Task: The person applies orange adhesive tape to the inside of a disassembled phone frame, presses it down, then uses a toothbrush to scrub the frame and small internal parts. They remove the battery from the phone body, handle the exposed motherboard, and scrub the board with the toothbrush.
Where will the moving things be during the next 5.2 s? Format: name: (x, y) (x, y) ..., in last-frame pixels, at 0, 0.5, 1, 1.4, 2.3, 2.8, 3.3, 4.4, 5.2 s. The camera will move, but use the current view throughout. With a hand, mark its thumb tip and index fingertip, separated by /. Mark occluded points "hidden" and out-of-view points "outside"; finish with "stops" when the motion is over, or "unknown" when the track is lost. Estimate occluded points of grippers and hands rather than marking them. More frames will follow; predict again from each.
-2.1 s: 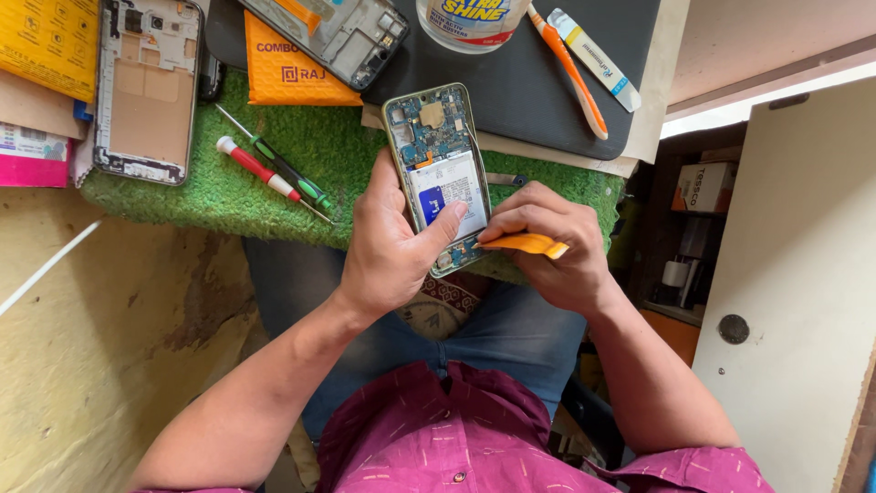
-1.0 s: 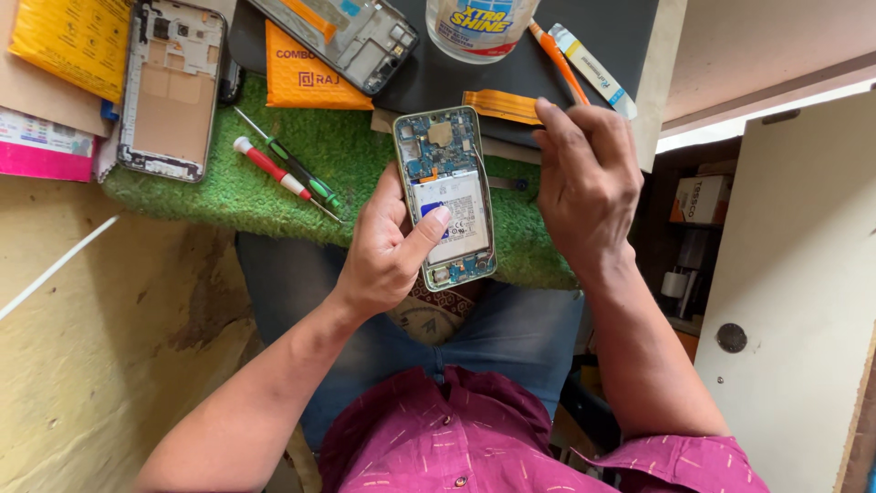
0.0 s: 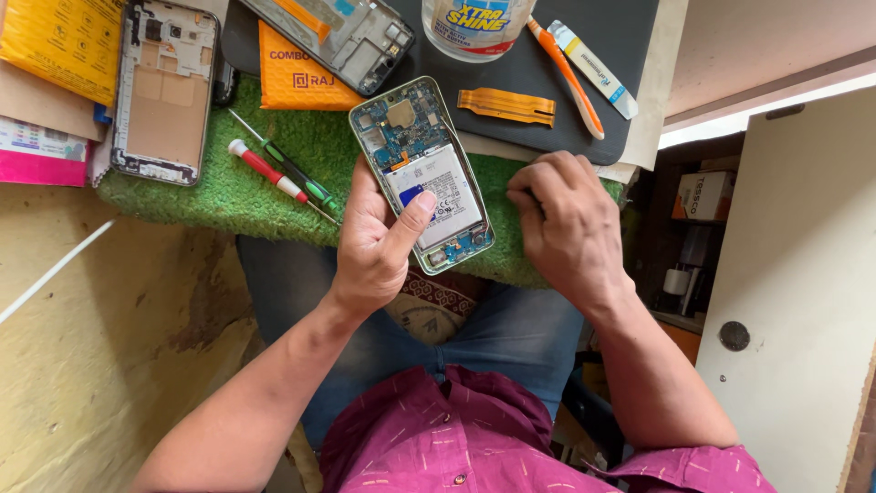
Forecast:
light green phone body: (422, 175) (421, 170) (424, 169) (430, 174) (434, 178) (423, 183) (404, 188) (423, 186) (456, 206)
white phone battery: (434, 194) (436, 190) (438, 189) (442, 193) (505, 169) (547, 121) (516, 106) stops
blue motherboard: (402, 123) (398, 122) (401, 122) (408, 124) (416, 125) (402, 128) (383, 131) (408, 129) (453, 159)
small metal pry tool: (500, 192) (494, 201) (489, 206) (496, 214) hidden hidden hidden (498, 165) hidden
left hand: (429, 198)/(409, 140) (433, 198)/(405, 137) (437, 201)/(410, 143) (440, 205)/(413, 139) (413, 192)/(416, 132) (391, 191)/(399, 131) (370, 186)/(372, 130) (431, 208)/(411, 147) (461, 238)/(441, 169)
right hand: (518, 189)/(521, 182) (510, 211)/(507, 198) (501, 217)/(505, 214) (507, 215)/(501, 208) (543, 199)/(537, 187) (582, 151)/(590, 144) (550, 142)/(538, 127) (513, 184)/(510, 168) (496, 192)/(506, 192)

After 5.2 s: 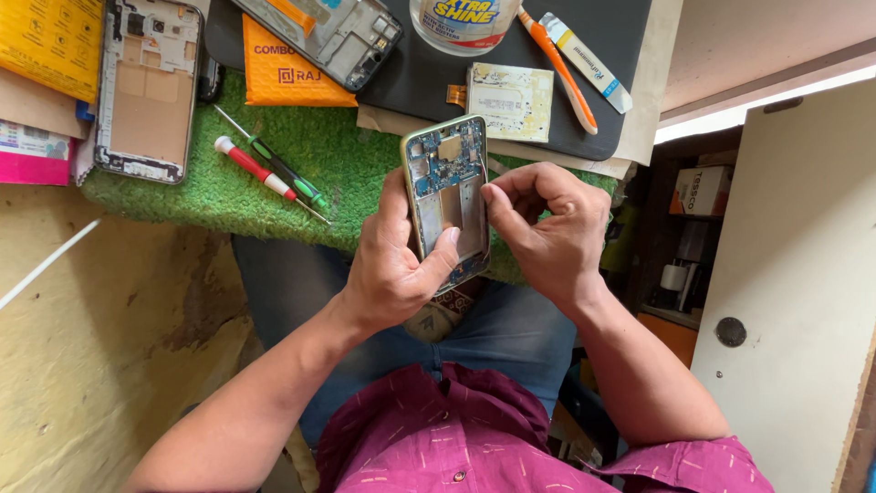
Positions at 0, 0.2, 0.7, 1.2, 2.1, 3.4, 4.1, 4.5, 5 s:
light green phone body: (449, 203) (450, 203) (468, 218) (465, 225) (449, 226) (400, 195) (405, 195) stops
blue motherboard: (446, 155) (449, 156) (474, 182) (471, 187) (447, 179) (380, 141) (386, 143) (390, 144) (393, 147)
thin antenna wires: (486, 178) (487, 177) hidden hidden (484, 191) (504, 241) (548, 199) (588, 110) (495, 80)
left hand: (454, 235)/(434, 166) (456, 236)/(436, 167) (470, 255)/(450, 179) (475, 236)/(458, 186) (443, 203)/(442, 180) (392, 162)/(386, 140) (397, 164)/(389, 143) (401, 165)/(394, 148) (402, 166)/(396, 150)
right hand: (490, 189)/(500, 189) (492, 188)/(502, 186) (497, 191)/(509, 180) (499, 200)/(513, 186) (483, 201)/(493, 197) (520, 224)/(525, 229) (571, 198)/(576, 206) (601, 112)/(599, 107) (548, 114)/(566, 91)

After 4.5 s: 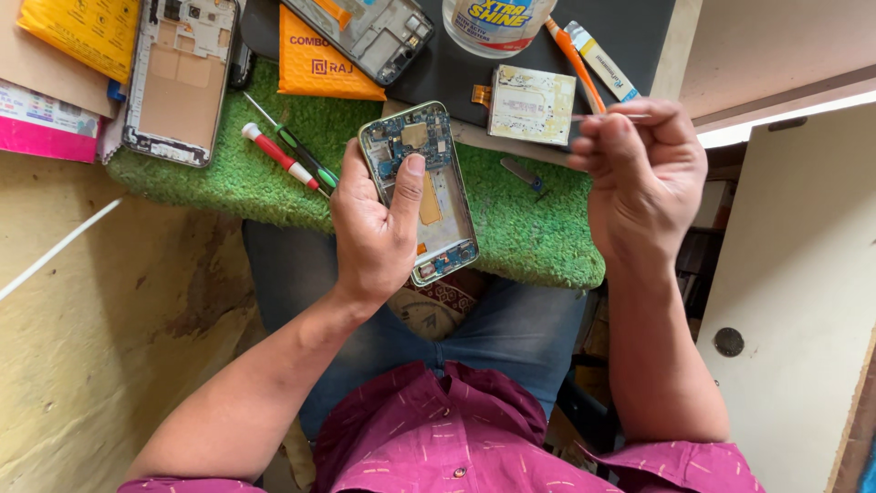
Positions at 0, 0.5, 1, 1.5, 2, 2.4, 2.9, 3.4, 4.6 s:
light green phone body: (423, 193) (424, 197) (445, 215) (457, 225) (455, 220) (434, 193) (446, 209) (393, 193) (393, 193)
blue motherboard: (408, 141) (411, 144) (447, 162) (483, 178) (555, 173) (546, 181) (553, 180) (523, 173) (438, 149)
thin antenna wires: (602, 118) (512, 84) stops
clear spray bottle: (495, 22) (495, 22) (495, 22) (495, 22) (495, 22) (495, 22) (495, 22) (495, 22) (655, 47)
left hand: (418, 161)/(412, 145) (419, 163)/(413, 147) (440, 194)/(442, 164) (454, 213)/(457, 177) (450, 209)/(451, 167) (425, 183)/(387, 97) (430, 190)/(453, 130) (470, 206)/(486, 130) (411, 166)/(454, 113)
right hand: (615, 120)/(614, 115) (562, 120)/(581, 99) (489, 199)/(516, 134) (493, 201)/(531, 150) (559, 205)/(575, 154) (560, 224)/(560, 165) (607, 188)/(523, 202) (519, 217)/(562, 155) (761, 48)/outside

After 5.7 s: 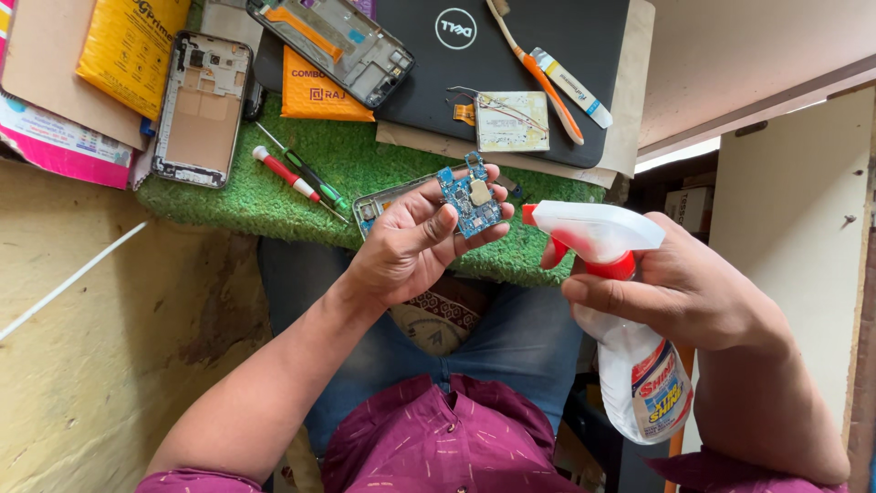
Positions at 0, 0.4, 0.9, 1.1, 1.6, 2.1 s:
blue motherboard: (471, 197) (478, 203) (473, 205) (471, 205) (470, 199) (447, 180)
clear spray bottle: (632, 329) (699, 217) (560, 106) (521, 76) (449, 19) (449, 19)
orange and white toothbrush: (537, 73) (537, 73) (537, 73) (537, 73) (532, 63) (498, 240)
left hand: (446, 209)/(489, 174) (450, 212)/(496, 174) (448, 216)/(493, 178) (446, 216)/(490, 177) (444, 213)/(485, 171) (432, 205)/(461, 156)
right hand: (570, 293)/(559, 278) (718, 127)/(708, 74) unknown

